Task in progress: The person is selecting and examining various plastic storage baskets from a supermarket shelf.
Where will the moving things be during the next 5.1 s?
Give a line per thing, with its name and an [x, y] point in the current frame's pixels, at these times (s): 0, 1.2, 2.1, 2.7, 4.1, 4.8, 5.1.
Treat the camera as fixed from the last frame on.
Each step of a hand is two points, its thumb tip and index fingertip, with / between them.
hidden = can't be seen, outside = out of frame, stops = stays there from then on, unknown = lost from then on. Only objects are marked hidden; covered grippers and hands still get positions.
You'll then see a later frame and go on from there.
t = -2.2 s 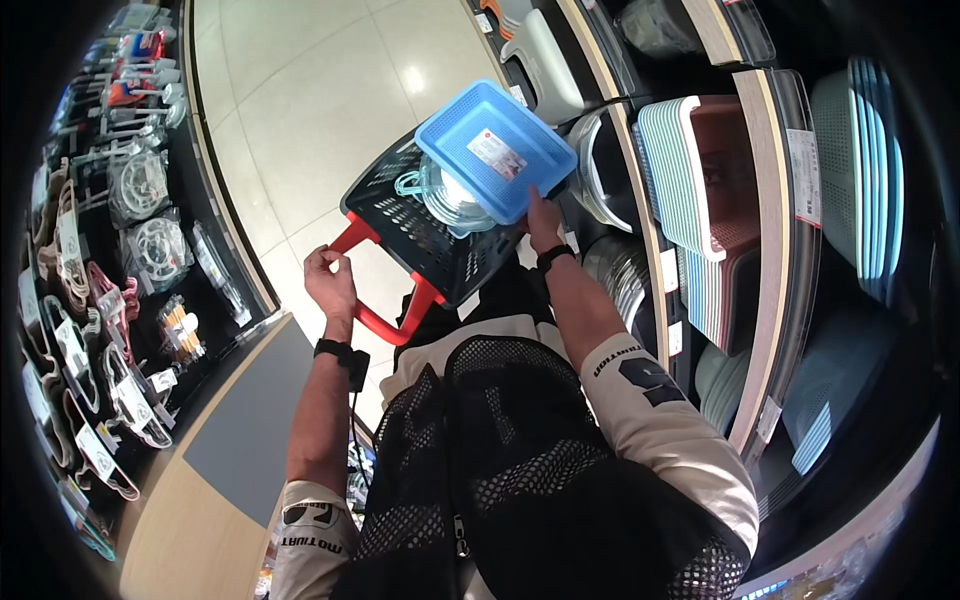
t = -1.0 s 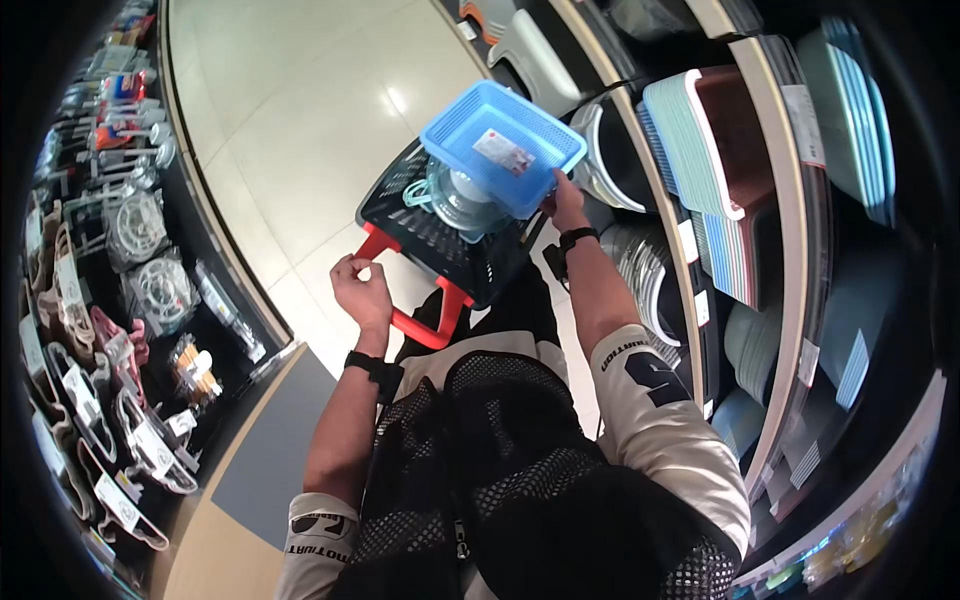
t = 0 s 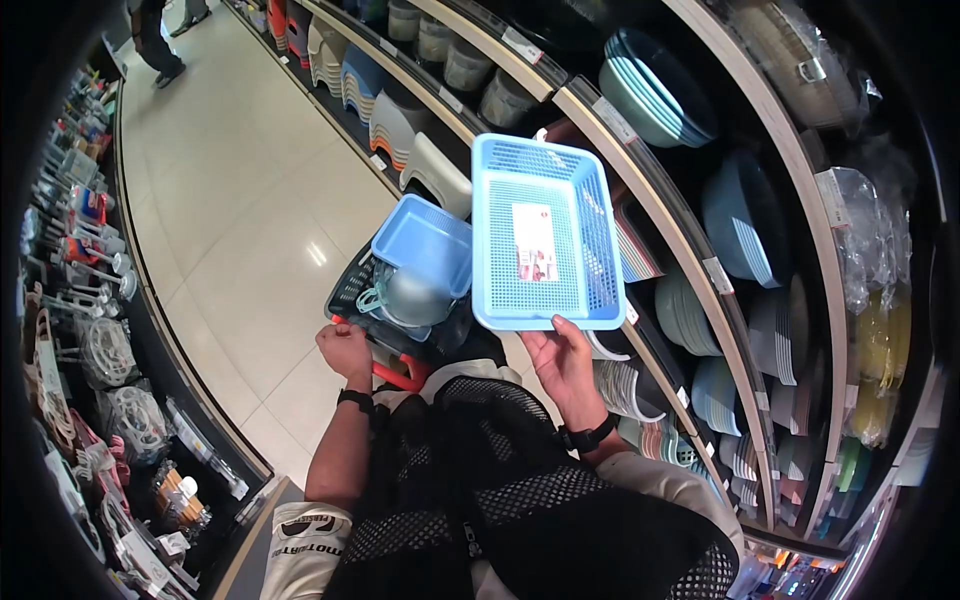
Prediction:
black shopping cart with red handle: [393, 318] [402, 319] [403, 315] [406, 313] [409, 289] [405, 300] [400, 309]
blue plastic basket with label: [545, 234] [579, 156] [581, 161] [588, 167] stops
blue perforated plastic basket: [425, 246] [425, 246] [425, 246] [425, 246] [429, 242] [433, 225] [452, 224]
right hand: [553, 320]/[543, 305] [597, 148]/[568, 150] [581, 167]/[566, 169] [507, 248]/[501, 253] [466, 268]/[467, 274] [472, 238]/[460, 253] [494, 276]/[480, 271]

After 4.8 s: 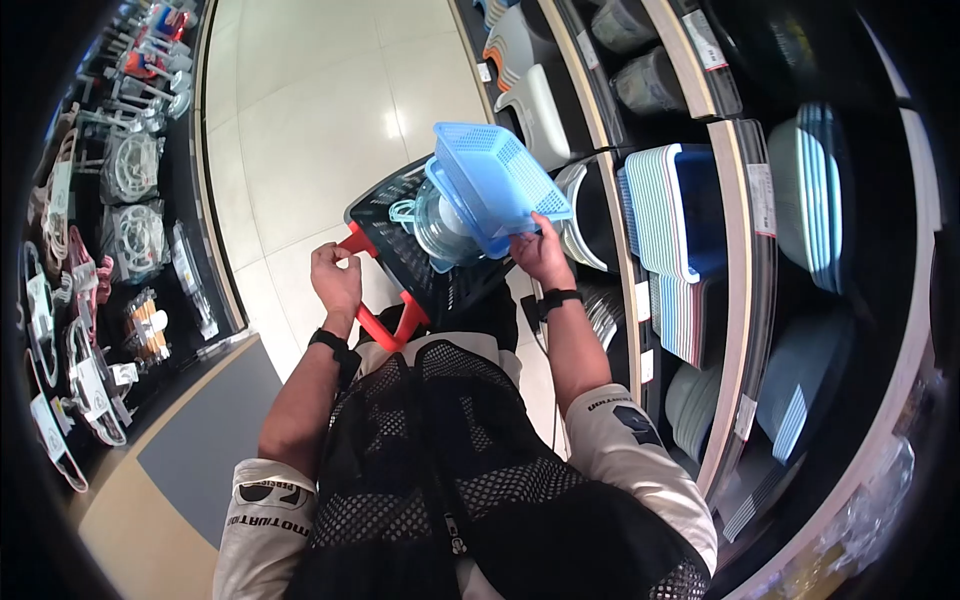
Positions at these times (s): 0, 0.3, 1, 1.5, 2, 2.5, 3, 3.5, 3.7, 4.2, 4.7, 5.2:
black shopping cart with red handle: [426, 252] [416, 260] [418, 264] [420, 277] [416, 276] [417, 272] [424, 266] [425, 269] [418, 266] [420, 261] [434, 241] [439, 228]
blue perforated plastic basket: [499, 180] [516, 198] [606, 255] [658, 299] [690, 254] [698, 231] [705, 222] [694, 206] [701, 211] stops
right hand: [535, 215]/[515, 222] [531, 282]/[521, 265] [553, 371]/[553, 334] [600, 371]/[602, 347] [684, 284]/[670, 265] [715, 251]/[695, 229] [719, 239]/[696, 224] [709, 224]/[690, 214] [685, 233]/[664, 218] [566, 254]/[556, 253] [523, 253]/[518, 253] [510, 241]/[505, 244]

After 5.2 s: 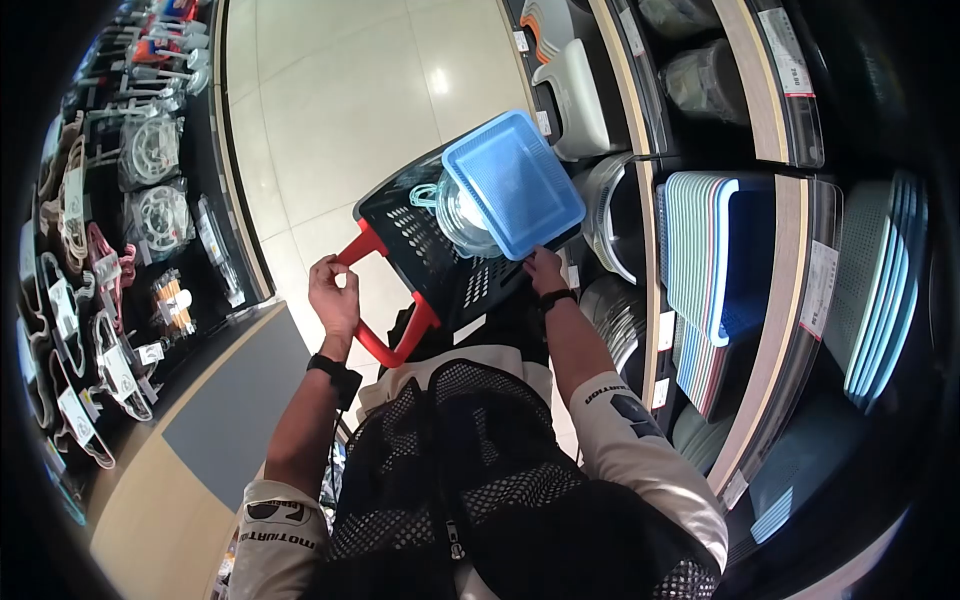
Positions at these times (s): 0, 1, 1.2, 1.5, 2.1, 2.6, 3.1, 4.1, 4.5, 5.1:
black shopping cart with red handle: [444, 243] [427, 263] [419, 271] [412, 275] [413, 287] [417, 291] [416, 292] [419, 289] [423, 288] [426, 280]
blue perforated plastic basket: [511, 183] [512, 175] [541, 175] [551, 221] [555, 290] [628, 396] [630, 427] [685, 404] [694, 367] [744, 317]
right hand: [532, 244]/[527, 245] [547, 217]/[540, 221] [561, 236]/[555, 232] [555, 323]/[550, 293] [524, 411]/[533, 360] [553, 448]/[561, 414] [558, 465]/[567, 434] [638, 433]/[635, 399] [659, 386]/[658, 342] [746, 332]/[704, 298]

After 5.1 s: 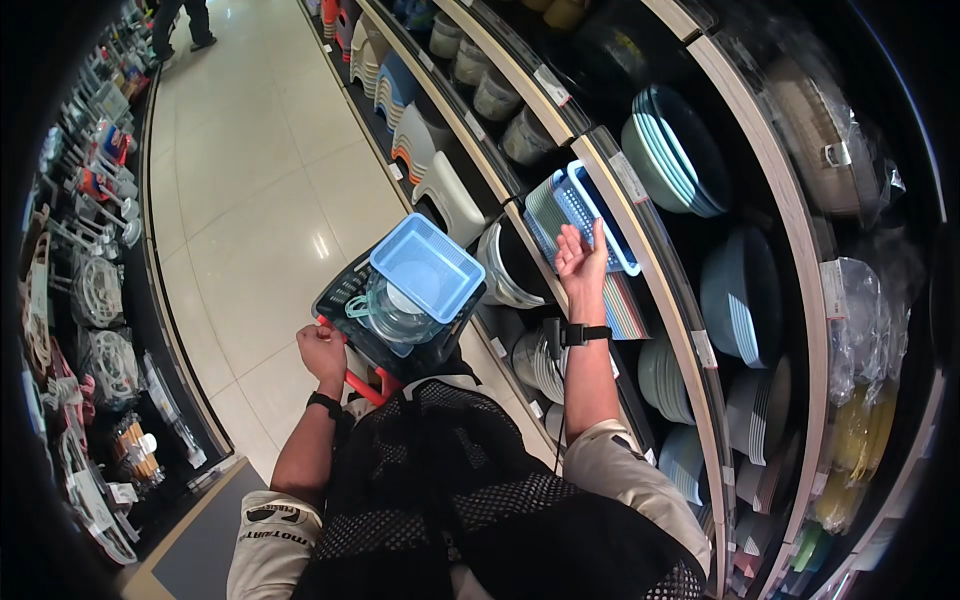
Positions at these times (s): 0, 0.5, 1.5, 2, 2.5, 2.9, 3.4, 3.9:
black shopping cart with red handle: [391, 321] [390, 322] [389, 319] [380, 321] stops
blue perforated plastic basket: [597, 217] [596, 215] [587, 209] [589, 211] [582, 214] [589, 204] [591, 192] hidden
stack of multicolored plastic baskets: [549, 219] [549, 219] [545, 221] [529, 224] [518, 231] [527, 228] [537, 214] [563, 210]
right hand: [601, 219]/[571, 227] [614, 218]/[590, 220] [575, 239]/[597, 228] [564, 243]/[587, 234] [559, 248]/[581, 244] [567, 241]/[590, 234] [569, 228]/[593, 231] [586, 222]/[612, 210]

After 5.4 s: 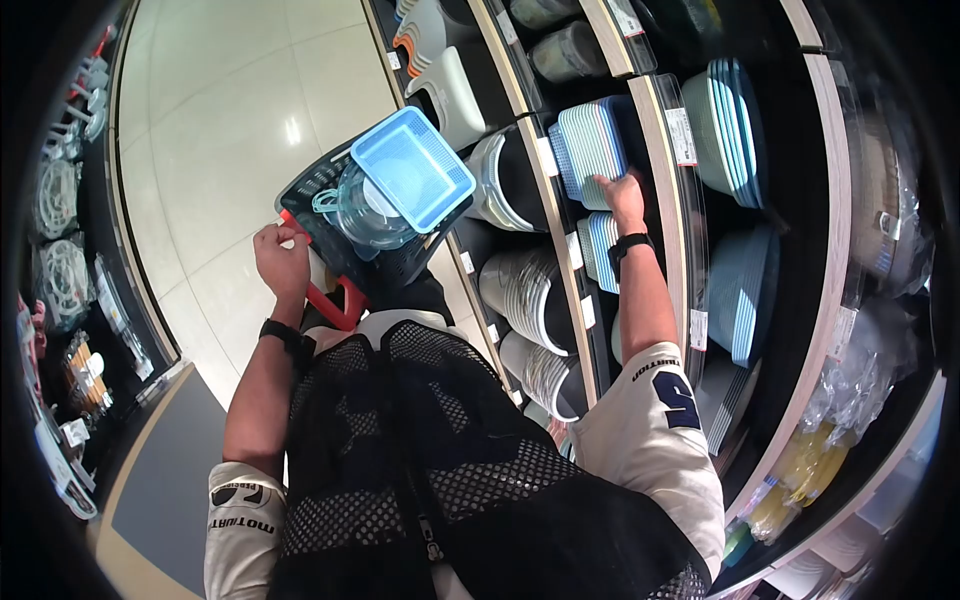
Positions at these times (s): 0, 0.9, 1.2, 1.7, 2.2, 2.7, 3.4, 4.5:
black shopping cart with red handle: [360, 228] [359, 224] [358, 224] [363, 226] [366, 226] [377, 213] [386, 201] [383, 213]
stack of multicolored plastic baskets: [588, 150] [587, 152] [578, 156] [568, 162] [569, 169] [569, 169] [569, 169] [582, 165]
right hand: [594, 174]/[620, 186] [594, 181]/[616, 183] [584, 194]/[609, 189] [572, 203]/[597, 198] [516, 230]/[521, 219] [443, 224]/[446, 226] [419, 217]/[429, 215] [571, 207]/[615, 181]

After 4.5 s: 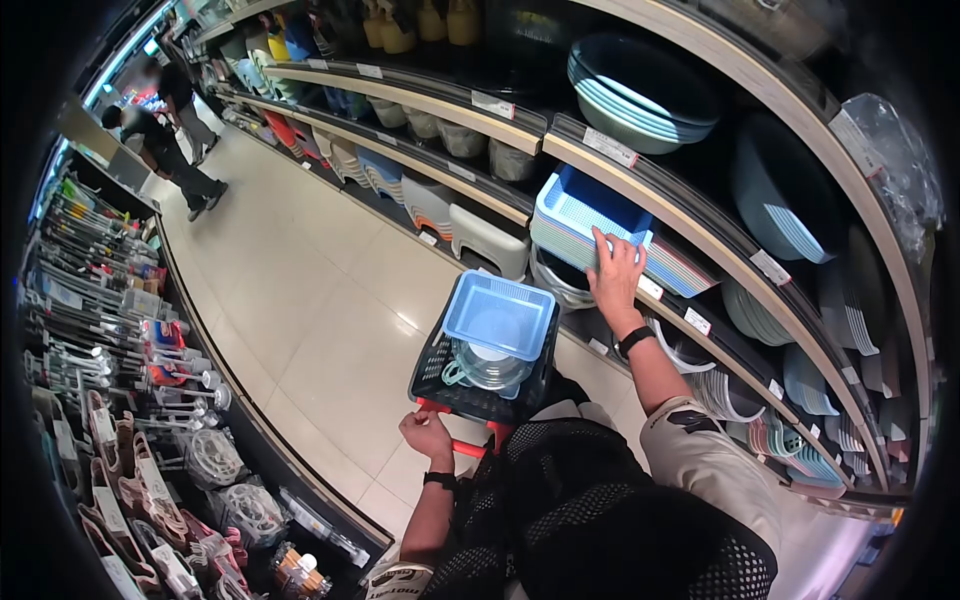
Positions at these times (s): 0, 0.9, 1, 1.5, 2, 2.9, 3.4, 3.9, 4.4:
black shopping cart with red handle: [480, 366] [486, 365] [486, 364] [485, 362] [489, 365] [491, 376] [488, 382] [497, 377] [508, 382]
stack of multicolored plastic baskets: [582, 229] [586, 200] [586, 200] [590, 207] [592, 209] stops
left hand: [431, 414]/[429, 418] [431, 415]/[428, 419] [430, 414]/[426, 417] [427, 412]/[425, 416] [430, 414]/[426, 417] [478, 454]/[449, 445] [502, 466]/[467, 456] [511, 446]/[485, 449] [525, 443]/[497, 450]
right hand: [591, 273]/[597, 230] [615, 206]/[616, 188] [615, 204]/[618, 186] [619, 214]/[619, 194] [617, 222]/[616, 219] [612, 445]/[613, 440] [512, 460]/[499, 444] [514, 450]/[513, 444] [525, 446]/[520, 441]

